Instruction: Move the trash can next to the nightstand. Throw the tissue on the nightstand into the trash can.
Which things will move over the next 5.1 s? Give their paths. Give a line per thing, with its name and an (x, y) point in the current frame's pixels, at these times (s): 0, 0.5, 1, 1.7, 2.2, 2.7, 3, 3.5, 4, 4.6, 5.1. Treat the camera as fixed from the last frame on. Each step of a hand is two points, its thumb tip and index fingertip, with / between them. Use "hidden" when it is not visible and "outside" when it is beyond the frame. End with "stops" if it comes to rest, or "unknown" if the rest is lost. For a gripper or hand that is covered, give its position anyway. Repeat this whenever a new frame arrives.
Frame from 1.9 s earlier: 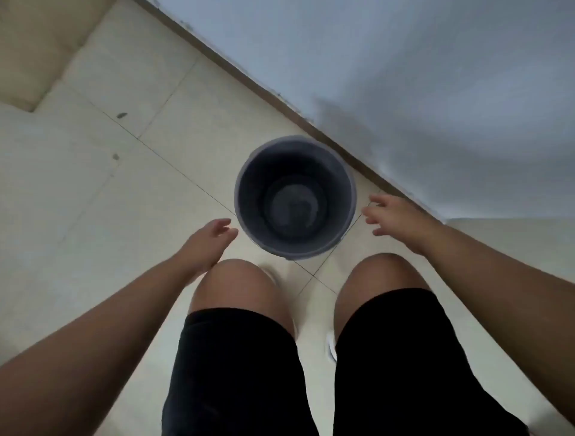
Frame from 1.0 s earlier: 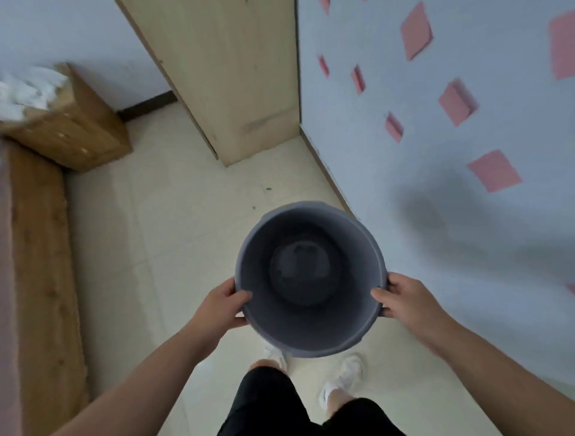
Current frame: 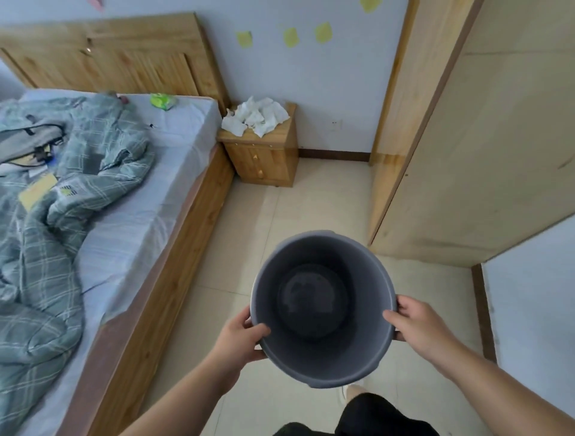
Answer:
gray plastic trash can: (323, 308) (272, 208) (256, 137) (249, 126) (256, 180) (250, 177) stops
small white tissue piece: hidden hidden hidden hidden hidden hidden hidden hidden hidden (258, 104) (250, 155)
narrow white tissue piece: hidden hidden hidden (277, 113) (277, 113) (277, 113) (277, 113) (277, 113) (277, 113) (269, 95) (254, 131)
left hand: (271, 332)/(273, 307) (234, 232)/(236, 214) (223, 152)/(225, 142) (231, 146)/(228, 141) (244, 197)/(242, 192) (235, 186)/(231, 190) (232, 152)/(234, 153) (256, 118)/(258, 117) (273, 117)/(264, 119) (259, 107)/(260, 104) (254, 158)/(254, 154)
right hand: (385, 311)/(376, 307) (319, 201)/(312, 199) (296, 137)/(291, 136) (275, 116)/(276, 121) (276, 174)/(274, 174) (279, 168)/(281, 170) (278, 127)/(277, 131) (277, 96)/(276, 99) (283, 117)/(277, 115) (271, 91)/(273, 94) (254, 131)/(258, 132)

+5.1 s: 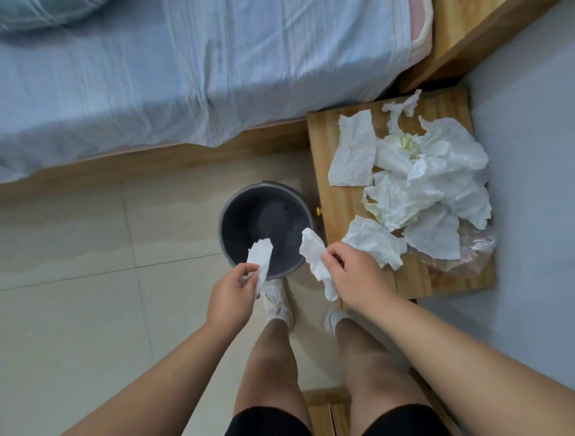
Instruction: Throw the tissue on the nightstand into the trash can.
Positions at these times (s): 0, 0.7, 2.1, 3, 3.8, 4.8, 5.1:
small white tissue piece: (260, 259) (273, 216) hidden hidden hidden hidden hidden
narrow white tissue piece: (316, 259) (257, 207) hidden hidden hidden hidden hidden
flat rectangular white tissue: (353, 150) (353, 150) (337, 196) (257, 233) hidden hidden hidden
large white tissue: (447, 151) (447, 151) (500, 189) (269, 215) hidden hidden hidden
folded white tissue: (392, 156) (392, 156) (392, 156) (392, 156) (393, 162) (251, 242) (252, 243)
wrinkled white tissue: hidden hidden hidden (430, 183) (449, 168) (278, 223) (273, 233)
left hand: (253, 274)/(262, 271) (267, 239)/(270, 232) (345, 203)/(351, 199) (262, 240)/(262, 237) (382, 180)/(382, 168) (242, 249)/(250, 254) (246, 250)/(246, 247)
right hand: (324, 253)/(324, 266) (300, 239)/(297, 238) (518, 184)/(509, 174) (316, 220)/(310, 223) (467, 166)/(461, 172) (285, 232)/(289, 242) (282, 242)/(286, 229)

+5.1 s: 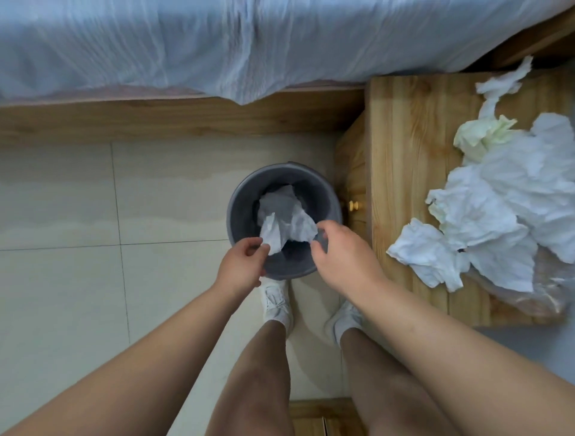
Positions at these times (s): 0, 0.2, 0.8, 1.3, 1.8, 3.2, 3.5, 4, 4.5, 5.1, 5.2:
crumpled white tissue: (429, 253) (429, 253) (447, 263) (440, 242) (292, 233) hidden hidden hidden hidden hidden hidden
crumpled white tissue: (470, 209) (470, 209) (463, 207) (562, 187) (356, 206) hidden hidden hidden hidden hidden hidden
small white tissue: hidden hidden hidden hidden (498, 196) (498, 196) (513, 201) (573, 198) (288, 227) (281, 227) hidden
broad white tissue: hidden (514, 164) (514, 164) (514, 164) (514, 164) (514, 164) (535, 166) outside (364, 176) (312, 218) hidden
left hand: (264, 242)/(263, 238) (307, 242)/(312, 239) (422, 260)/(436, 238) (422, 251)/(426, 245) (286, 231)/(288, 230) (529, 198)/(501, 172) (522, 192)/(511, 176) (560, 205)/(573, 200) (276, 234)/(282, 232) (271, 240)/(272, 235) (289, 232)/(293, 229)
right hand: (315, 238)/(319, 222) (364, 232)/(357, 223) (490, 222)/(491, 202) outside (372, 210)/(389, 237) (537, 193)/(566, 155) (570, 188)/(555, 191) outside (397, 210)/(385, 225) (328, 240)/(321, 246) (347, 237)/(338, 244)

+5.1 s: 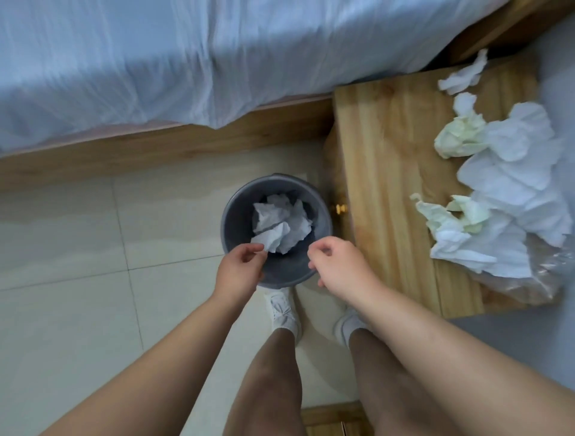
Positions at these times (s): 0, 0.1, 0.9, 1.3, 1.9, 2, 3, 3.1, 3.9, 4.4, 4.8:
yellowish tissue wad: (461, 137) (461, 137) (455, 153) (430, 144) (265, 242) (261, 248) (284, 224) (284, 224) (284, 224) (284, 224) hidden
white tissue strip: (496, 133) (496, 133) (475, 130) (510, 111) (319, 214) (302, 228) hidden hidden hidden hidden hidden
yellowish crumpled tissue: (454, 214) (454, 214) (454, 214) (454, 214) (454, 214) (454, 214) (454, 214) (454, 214) (479, 180) (415, 205) (337, 221)
torn white tissue sheet: (512, 164) (512, 164) (512, 164) (512, 164) (512, 164) (512, 164) (512, 164) (512, 164) (493, 148) (473, 168) (458, 133)
left hand: (261, 252)/(262, 246) (276, 242)/(280, 239) (464, 161)/(471, 129) (459, 138)/(443, 122) (269, 239)/(259, 229) (265, 248)/(254, 235) (491, 221)/(480, 193) (501, 221)/(494, 187) (516, 167)/(483, 150) (422, 176)/(410, 171) (326, 194)/(327, 192)
right hand: (312, 246)/(307, 252) (328, 242)/(320, 249) (490, 152)/(503, 124) (551, 124)/(529, 138) (332, 220)/(334, 237) (313, 229)/(314, 229) (561, 171)/(556, 154) (547, 170)/(551, 145) (510, 163)/(509, 154) (481, 164)/(480, 163) (493, 108)/(487, 117)

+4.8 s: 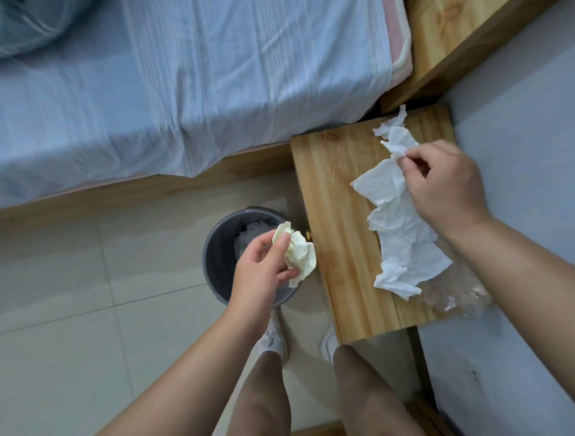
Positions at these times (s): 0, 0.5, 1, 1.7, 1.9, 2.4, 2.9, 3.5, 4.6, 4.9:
clear plastic bag: (456, 288) (456, 288) (456, 288) (456, 288) (456, 288) (456, 288) (456, 288) (456, 288) (456, 288) (451, 274)
yellowish crumpled tissue: (296, 253) (222, 279) (230, 290) (284, 259) hidden hidden hidden hidden hidden hidden
torn white tissue sheet: (385, 175) (360, 137) (255, 273) (269, 239) hidden hidden hidden hidden hidden hidden
wrinkled white tissue sheet: (400, 220) (400, 220) (400, 220) (400, 220) (400, 220) (379, 211) (343, 186) (234, 273) hidden hidden
flat white tissue sheet: (424, 259) (424, 259) (424, 259) (424, 259) (424, 259) (391, 240) (427, 171) (276, 255) hidden hidden
left hand: (283, 233)/(285, 229) (202, 264)/(211, 264) (215, 267)/(222, 278) (264, 249)/(269, 255) (346, 234)/(338, 222) (353, 225)/(358, 193) (330, 203)/(344, 195) (229, 281)/(240, 282) (408, 168)/(401, 135) (407, 146)/(407, 122)
right hand: (405, 158)/(404, 163) (371, 90)/(383, 98) (260, 241)/(261, 244) (338, 254)/(330, 251) (405, 249)/(404, 235) (397, 235)/(402, 231) (446, 179)/(439, 188) (291, 255)/(293, 267) (465, 271)/(458, 262) (472, 285)/(479, 267)

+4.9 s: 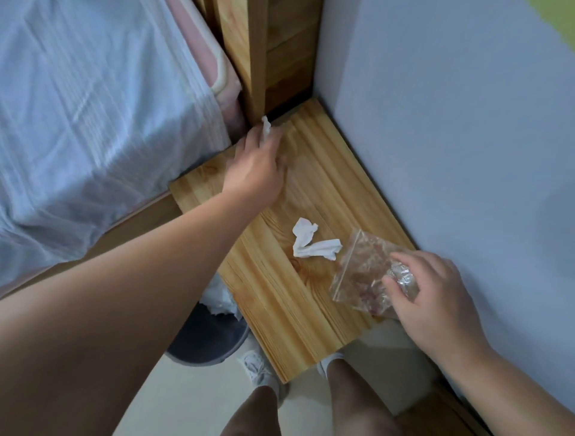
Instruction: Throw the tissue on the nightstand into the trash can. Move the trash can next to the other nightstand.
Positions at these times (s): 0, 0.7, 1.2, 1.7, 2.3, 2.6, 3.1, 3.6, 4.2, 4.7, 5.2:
gray plastic trash can: (205, 325) (205, 325) (205, 325) (205, 325) (205, 325) (192, 313) (99, 410) hidden hidden hidden hidden
clear plastic bag: (370, 274) (352, 288) (268, 300) (194, 314) (205, 312) hidden hidden hidden hidden hidden hidden
twisted white tissue scrap: (266, 129) (239, 235) (218, 315) (174, 346) hidden hidden hidden hidden hidden hidden hidden
bent white tissue scrap: (313, 242) (315, 257) (230, 305) (171, 335) hidden hidden hidden hidden hidden hidden hidden
left hand: (281, 156)/(276, 130) (301, 273)/(313, 260) (222, 315)/(221, 293) (170, 344)/(176, 341) (153, 336)/(158, 339) (166, 348)/(158, 337) outside unknown
right hand: (388, 282)/(392, 259) (364, 312)/(372, 260) (280, 301)/(293, 318) (193, 313)/(198, 325) (219, 305)/(220, 313) (225, 303)/(238, 285) (155, 376)/(151, 340) unknown

